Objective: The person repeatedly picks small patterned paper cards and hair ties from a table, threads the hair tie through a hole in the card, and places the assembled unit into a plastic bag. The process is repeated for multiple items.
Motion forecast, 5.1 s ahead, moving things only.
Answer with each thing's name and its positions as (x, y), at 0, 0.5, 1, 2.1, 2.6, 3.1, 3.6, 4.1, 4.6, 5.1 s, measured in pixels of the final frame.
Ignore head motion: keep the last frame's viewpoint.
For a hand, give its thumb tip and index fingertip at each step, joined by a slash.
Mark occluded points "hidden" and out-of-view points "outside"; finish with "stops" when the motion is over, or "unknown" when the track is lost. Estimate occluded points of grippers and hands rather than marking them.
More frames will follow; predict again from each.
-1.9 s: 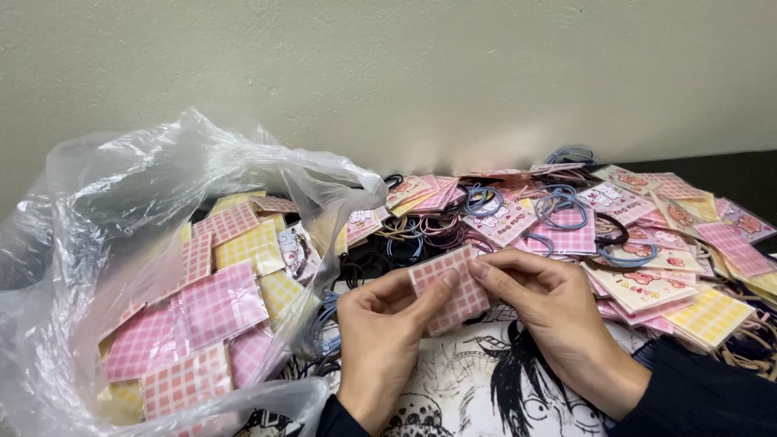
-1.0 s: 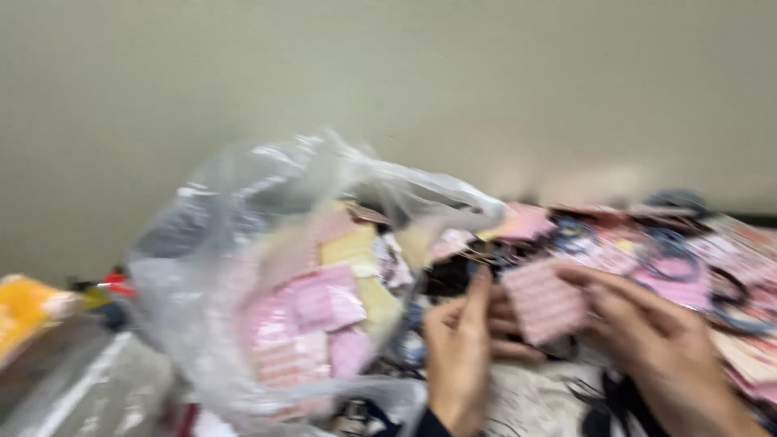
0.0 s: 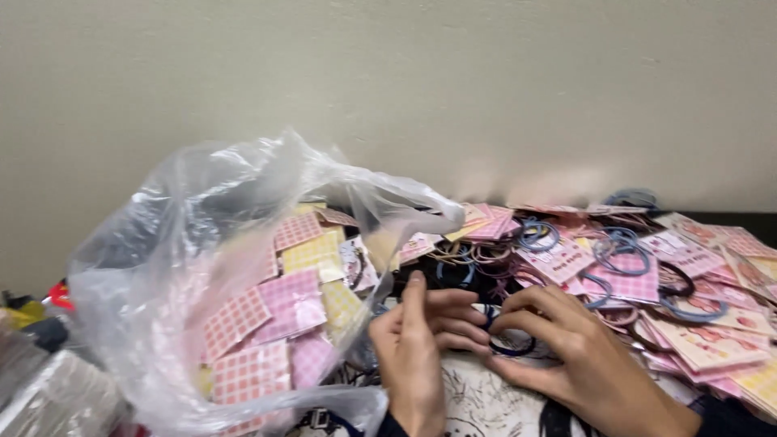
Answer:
red checked packet: hidden hidden hidden (490, 309) (500, 311) (507, 327) (521, 336) (493, 312) (448, 309) (430, 305)
left hand: (418, 273)/(476, 300) (429, 269)/(477, 304) (479, 293)/(503, 309) (507, 315)/(515, 318) (512, 319)/(525, 319) (515, 322)/(528, 346) (516, 327)/(522, 316) (516, 318)/(497, 277) (481, 294)/(476, 283) (465, 287)/(448, 270)
right hand: (490, 367)/(492, 335) (506, 325)/(520, 315) (532, 297)/(541, 283) (512, 325)/(510, 292) (516, 321)/(508, 296) (523, 316)/(512, 307) (532, 305)/(524, 298) (541, 303)/(528, 290) (493, 362)/(496, 326) (510, 353)/(508, 348)

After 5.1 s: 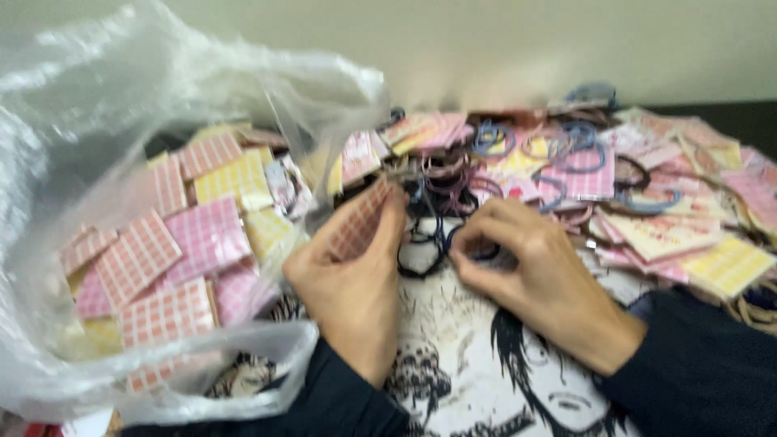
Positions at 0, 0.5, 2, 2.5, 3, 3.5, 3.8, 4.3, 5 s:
red checked packet: (362, 221) (371, 222) (417, 240) (421, 239) (422, 239) (424, 236) (427, 234) (443, 210) (457, 203)
navy hair tie: (474, 243) (490, 225) (492, 228) (492, 223) (488, 225) (483, 228) (483, 224) (496, 213) (502, 202)
left hand: (401, 196)/(380, 178) (407, 204)/(397, 199) (446, 224)/(447, 212) (456, 230)/(452, 211) (461, 236)/(457, 216) (459, 235)/(456, 216) (469, 234)/(460, 213) (452, 219)/(452, 205) (434, 210)/(433, 196)
right hand: (457, 265)/(455, 260) (505, 192)/(492, 208) (461, 228)/(468, 221) (469, 222)/(477, 212) (469, 226)/(467, 212) (461, 233)/(461, 212) (466, 226)/(457, 217) (486, 201)/(469, 206) (485, 206)/(460, 198)

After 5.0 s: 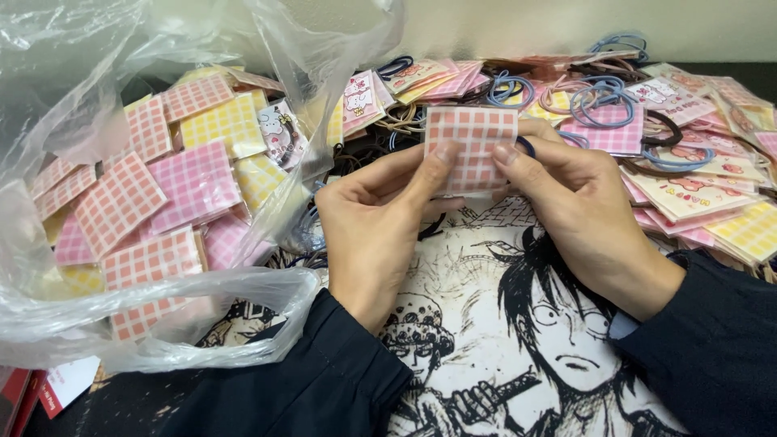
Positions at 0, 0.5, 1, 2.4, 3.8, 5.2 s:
red checked packet: (471, 151) (480, 155) (486, 155) (480, 175) (494, 184) (472, 169)
left hand: (446, 155)/(445, 143) (454, 160)/(451, 153) (461, 160)/(457, 146) (493, 187)/(497, 181) (503, 188)/(507, 191) (472, 156)/(479, 159)
right hand: (503, 155)/(474, 146) (489, 168)/(464, 138) (475, 192)/(456, 150) (515, 148)/(504, 124) (515, 145)/(492, 156) (509, 151)/(487, 142)

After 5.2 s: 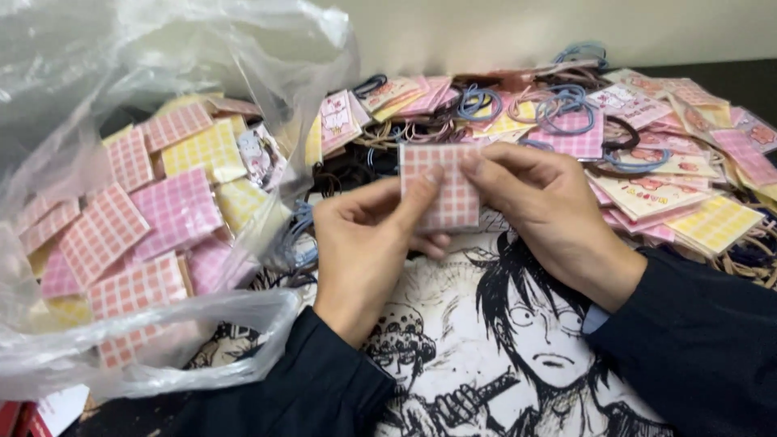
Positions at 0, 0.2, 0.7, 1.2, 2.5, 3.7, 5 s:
red checked packet: (439, 187) (435, 189) (426, 207) (424, 205) (435, 201) hidden hidden
pink cartoon packets: (340, 120) (340, 120) (340, 120) (340, 120) hidden hidden (441, 167)
left hand: (436, 177)/(445, 178) (438, 179)/(442, 171) (434, 184)/(435, 172) (421, 170)/(433, 171) (367, 141)/(360, 228) (326, 146)/(403, 177) (322, 155)/(391, 190)
right hand: (472, 169)/(453, 161) (467, 171)/(457, 171) (460, 183)/(447, 176) (457, 180)/(447, 185) (495, 153)/(468, 162) (369, 145)/(361, 120) (445, 211)/(428, 169)

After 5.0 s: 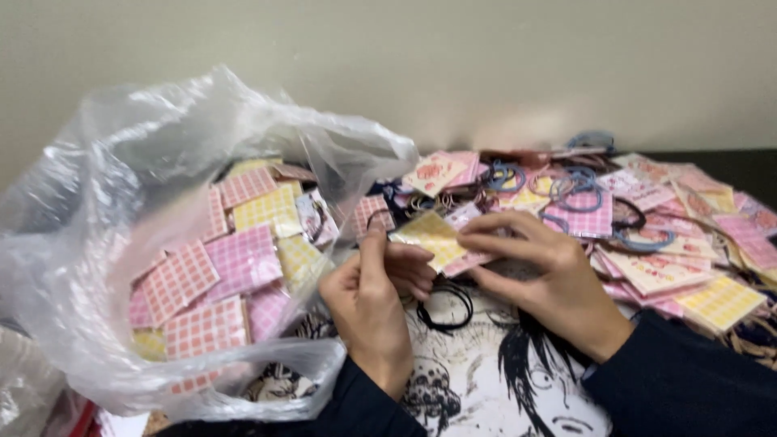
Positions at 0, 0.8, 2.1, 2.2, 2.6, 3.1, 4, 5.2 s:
yellow checked packet: (431, 240) (462, 253) (451, 249) (459, 247) (467, 244) (474, 239) (471, 247) (392, 250)
pink cartoon packets: (471, 243) (486, 289) (486, 289) (486, 289) (486, 289) (486, 289) (486, 289) (468, 269)
left hand: (375, 226)/(428, 257) (468, 251)/(461, 243) (473, 255)/(472, 236) (473, 253)/(480, 252) (472, 257)/(486, 260) (477, 258)/(488, 258) (465, 253)/(476, 244) (425, 227)/(424, 237)
right hand: (471, 275)/(459, 240) (492, 239)/(493, 220) (478, 254)/(475, 240) (483, 254)/(478, 235) (484, 255)/(479, 237) (487, 245)/(483, 232) (498, 232)/(497, 222) (470, 267)/(450, 237)

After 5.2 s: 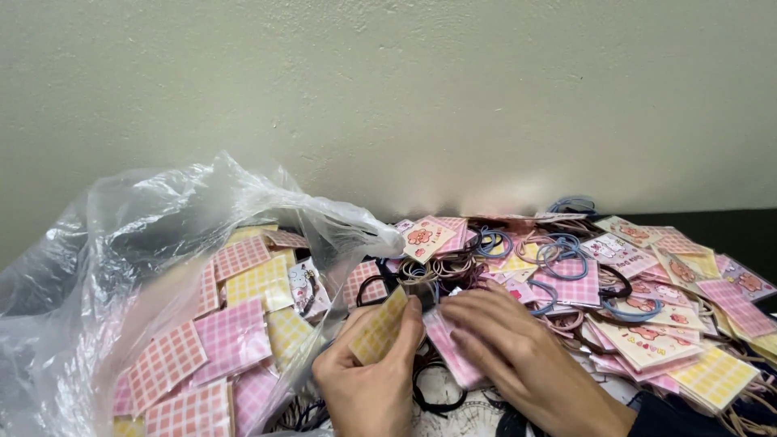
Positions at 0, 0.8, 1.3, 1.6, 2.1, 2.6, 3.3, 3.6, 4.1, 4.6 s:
yellow checked packet: (381, 325) (380, 321) (380, 322) (380, 324) (402, 327) (426, 336) (429, 337) (427, 336) (430, 345) (438, 343)
beige hair tie: hidden hidden hidden (464, 293) (466, 347) (475, 337) (485, 337) (487, 326) stops
pink cartoon packets: (455, 347) (482, 376) stops
left hand: (413, 302)/(413, 311) (410, 295)/(405, 300) (409, 297)/(405, 303) (410, 298)/(406, 303) (432, 318)/(428, 304) (456, 331)/(463, 346) (458, 332)/(461, 325) (455, 329)/(461, 335) (461, 336)/(459, 319) (465, 335)/(462, 315)
right hand: (458, 343)/(439, 311) (464, 323)/(445, 294) (435, 327)/(421, 303) (467, 318)/(465, 283) (471, 329)/(470, 324) (462, 332)/(465, 315) (464, 330)/(475, 312) (467, 322)/(472, 308) (467, 323)/(475, 314) (474, 322)/(471, 311)

